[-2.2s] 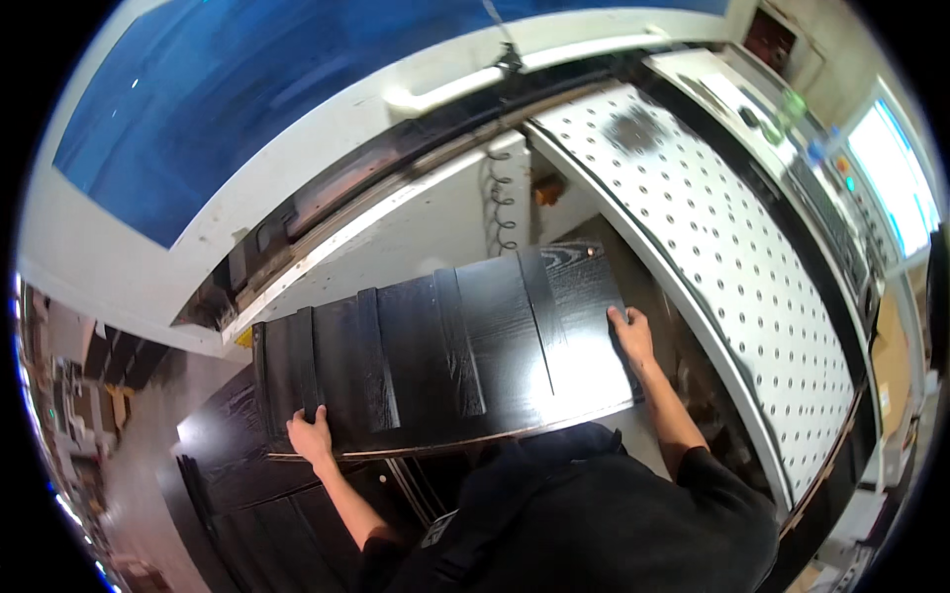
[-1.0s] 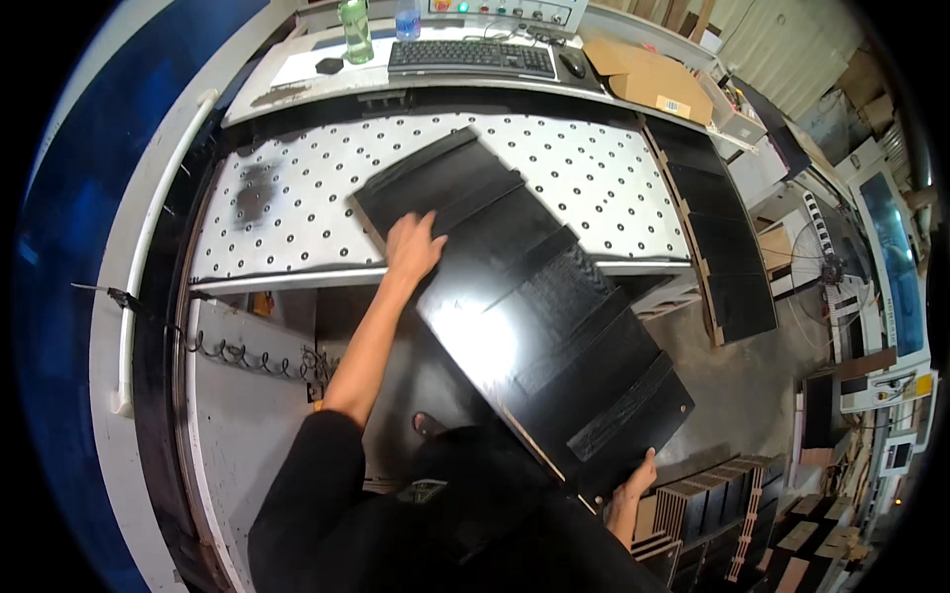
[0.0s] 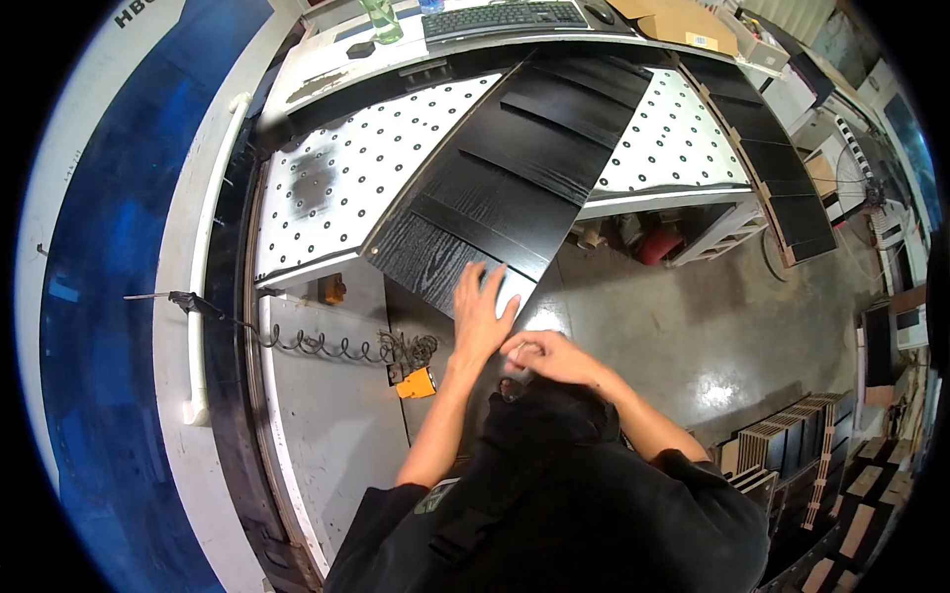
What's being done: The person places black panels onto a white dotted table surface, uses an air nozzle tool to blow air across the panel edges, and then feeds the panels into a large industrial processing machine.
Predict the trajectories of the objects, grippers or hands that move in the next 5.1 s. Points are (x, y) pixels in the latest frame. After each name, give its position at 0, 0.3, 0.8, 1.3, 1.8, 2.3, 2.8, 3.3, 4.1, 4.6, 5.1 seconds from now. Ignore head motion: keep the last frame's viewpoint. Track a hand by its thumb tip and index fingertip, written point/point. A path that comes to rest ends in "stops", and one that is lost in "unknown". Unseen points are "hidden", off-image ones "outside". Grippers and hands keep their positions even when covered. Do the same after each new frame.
large black ribbed panel: (512, 185) (504, 171) (475, 128) (401, 161) (325, 169) (320, 164) (324, 139) (329, 123) (352, 124) (355, 122) (338, 123)
left hand: (516, 299)/(501, 267) (547, 278)/(538, 256) (463, 258)/(456, 258) (336, 264)/(334, 262) (281, 234)/(280, 234) (317, 237)/(287, 260) (314, 219)/(277, 239) (302, 223)/(267, 234) (291, 228)/(263, 233) (290, 231)/(272, 234) (295, 229)/(263, 238)
right hand: (513, 357)/(506, 356) (555, 290)/(548, 289) (541, 191)/(538, 192) (560, 178)/(570, 165) (464, 188)/(467, 171) (523, 214)/(536, 182) (497, 178)/(504, 154) (480, 174)/(488, 152) (473, 177)/(474, 141) (484, 180)/(478, 145) (485, 178)/(485, 146)

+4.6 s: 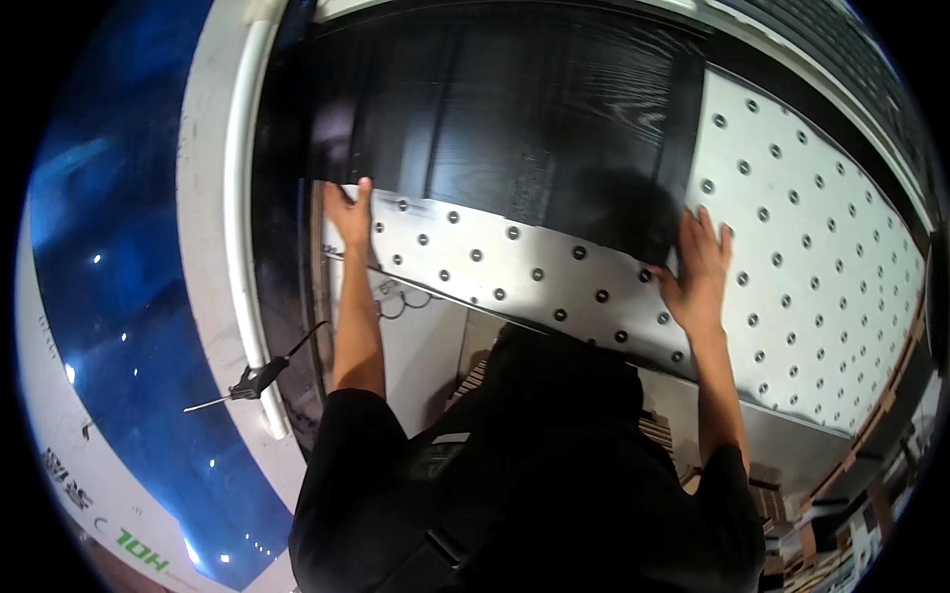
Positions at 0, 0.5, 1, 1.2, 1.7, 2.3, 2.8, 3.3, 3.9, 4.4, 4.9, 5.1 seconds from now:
large black ribbed panel: (482, 122) (445, 115) (446, 110) (446, 111) (448, 119) (426, 172) (426, 172) hidden hidden hidden hidden hidden
left hand: (368, 180)/(343, 170) (375, 183)/(331, 178) (376, 185)/(331, 179) (375, 182)/(331, 178) (377, 173)/(333, 173) (382, 162)/(342, 161) (586, 273)/(563, 237) (703, 459)/(718, 454) (795, 519)/(798, 515) (802, 451)/(799, 447) (853, 466)/(852, 464) (857, 469)/(856, 466)
right hand: (659, 268)/(683, 215) (663, 269)/(691, 219) (665, 268)/(692, 219) (661, 265)/(692, 216) (653, 262)/(688, 211) (651, 274)/(673, 254) (633, 431)/(638, 416) (720, 503)/(728, 492) (735, 536)/(736, 531) (788, 543)/(790, 538) (769, 514)/(767, 510) (788, 511)/(787, 507)

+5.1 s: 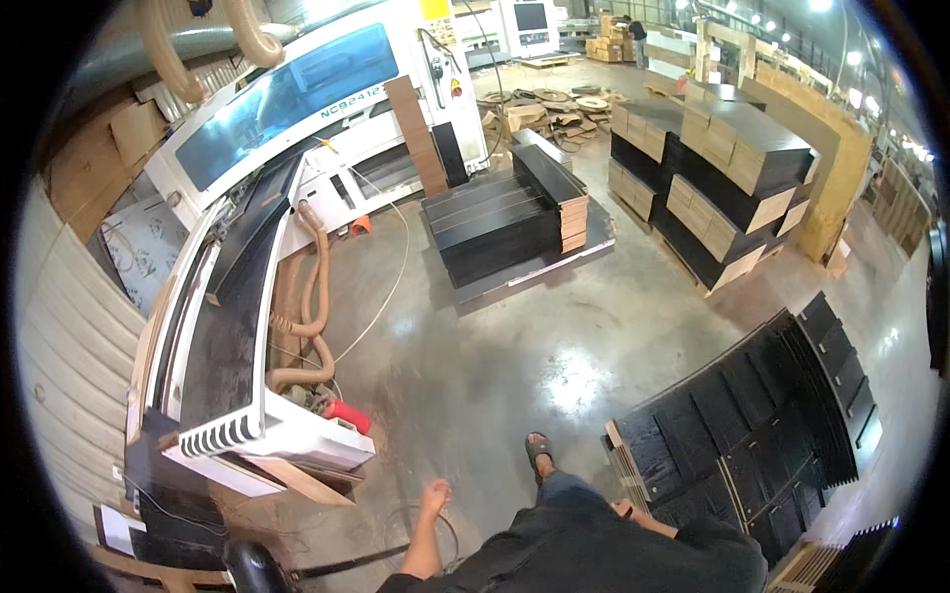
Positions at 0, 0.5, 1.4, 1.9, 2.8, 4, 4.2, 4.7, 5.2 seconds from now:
yellow air nozzle gun: (325, 144) (325, 144) (325, 144) (325, 144) (325, 144) (310, 160) (305, 154) (294, 152) (323, 140)
left hand: (445, 482)/(448, 480) (454, 444)/(457, 448) (379, 268)/(381, 272) (355, 201)/(354, 200) (311, 172)/(309, 173) (279, 191)/(276, 193) (278, 193)/(276, 195) (256, 195)/(247, 198) (266, 193)/(259, 197)
right hand: (609, 506)/(608, 509) (531, 312)/(534, 318) (438, 255)/(441, 261) (400, 204)/(403, 210) (351, 160)/(353, 161) (312, 163)/(313, 168) (307, 160)/(310, 163) (298, 157)/(302, 161) (328, 146)/(331, 144)

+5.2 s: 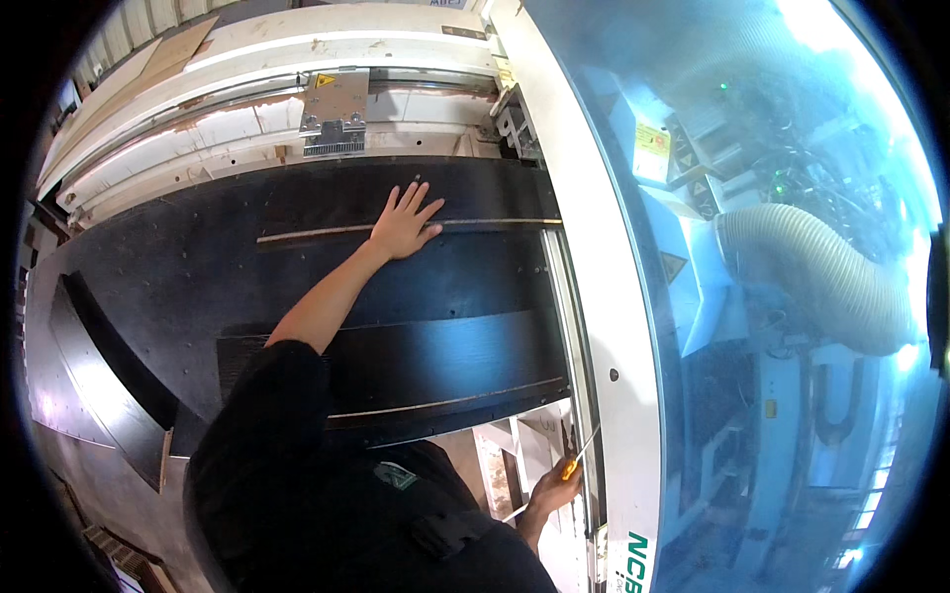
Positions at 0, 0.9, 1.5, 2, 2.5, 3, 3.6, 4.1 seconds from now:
yellow air nozzle gun: (570, 468) hidden hidden hidden hidden hidden (556, 481) (556, 481)
narrow black panel: (413, 200) (326, 258) (302, 269) (180, 349) (115, 427) (103, 413) (91, 391) (93, 379)
narrow black panel: (408, 366) (408, 366) (408, 366) (408, 366) (408, 366) (408, 366) (361, 362) (387, 322)
left hand: (440, 230)/(441, 200) (218, 305)/(196, 285) (178, 293)/(175, 292) (115, 387)/(105, 390) (144, 435)/(126, 447) (125, 404)/(109, 413) (111, 391)/(97, 400) (241, 296)/(220, 271)
right hand: (564, 458)/(573, 460) (498, 271)/(515, 256) (499, 251)/(515, 262) (350, 279)/(358, 287) (269, 414)/(272, 419) (323, 375)/(322, 382) (407, 412)/(398, 386) (392, 341)/(389, 314)

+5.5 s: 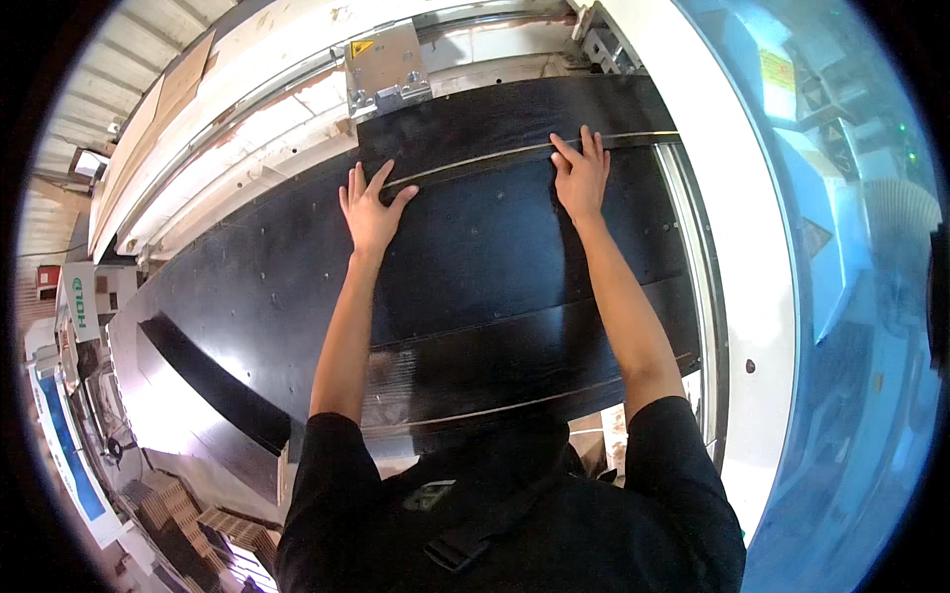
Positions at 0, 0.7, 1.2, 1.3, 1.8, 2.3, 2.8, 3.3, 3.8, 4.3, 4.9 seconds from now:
narrow black panel: (517, 122) (520, 120) (504, 122) (485, 128) (501, 123) (498, 114) (546, 115) (546, 115) (546, 115) (546, 115) hidden
left hand: (414, 190)/(389, 162) (421, 184)/(396, 155) (412, 192)/(390, 157) (414, 191)/(379, 153) (416, 192)/(372, 161) (416, 191)/(366, 165) (405, 186)/(367, 159) (400, 199)/(375, 162) (384, 446)/(385, 432) (323, 522)/(317, 512) (256, 534)/(251, 523)
right hand: (543, 155)/(551, 136) (534, 154)/(590, 129) (543, 158)/(599, 128) unknown

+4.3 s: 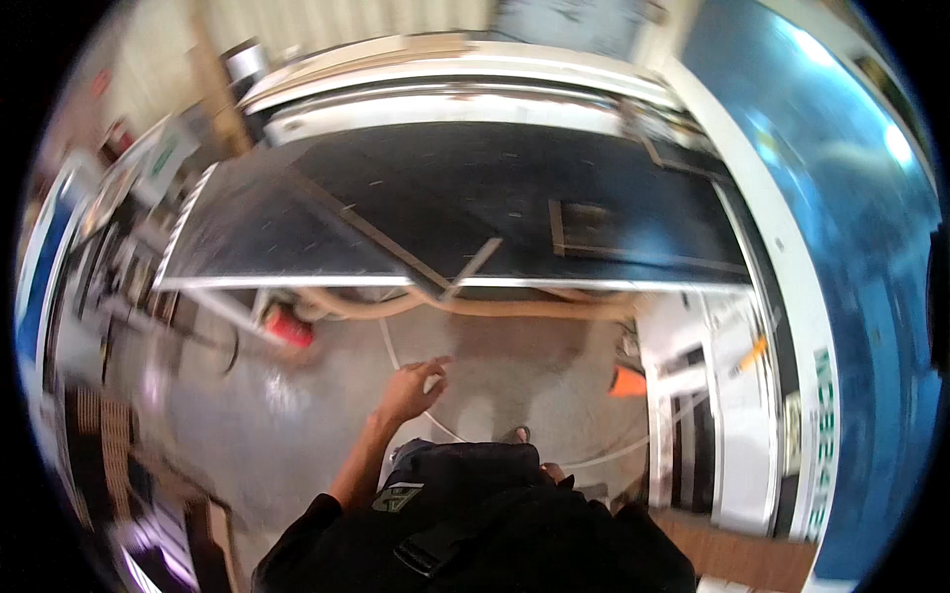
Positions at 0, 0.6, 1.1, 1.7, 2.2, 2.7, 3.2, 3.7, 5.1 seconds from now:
left hand: (442, 382)/(445, 363) (280, 419)/(278, 406) (300, 520)/(306, 523) (241, 481)/(249, 486) (161, 476)/(165, 477) (153, 446)/(158, 447) (108, 419)/(111, 420) (90, 373)/(92, 374) (54, 311)/(51, 311)
right hand: (534, 463)/(535, 470) (420, 398)/(422, 401) (311, 392)/(317, 394) (189, 388)/(193, 389) (195, 390)/(200, 389) (125, 376)/(127, 379) (123, 363)/(126, 365) (66, 351)/(67, 354) (54, 269)/(54, 265)

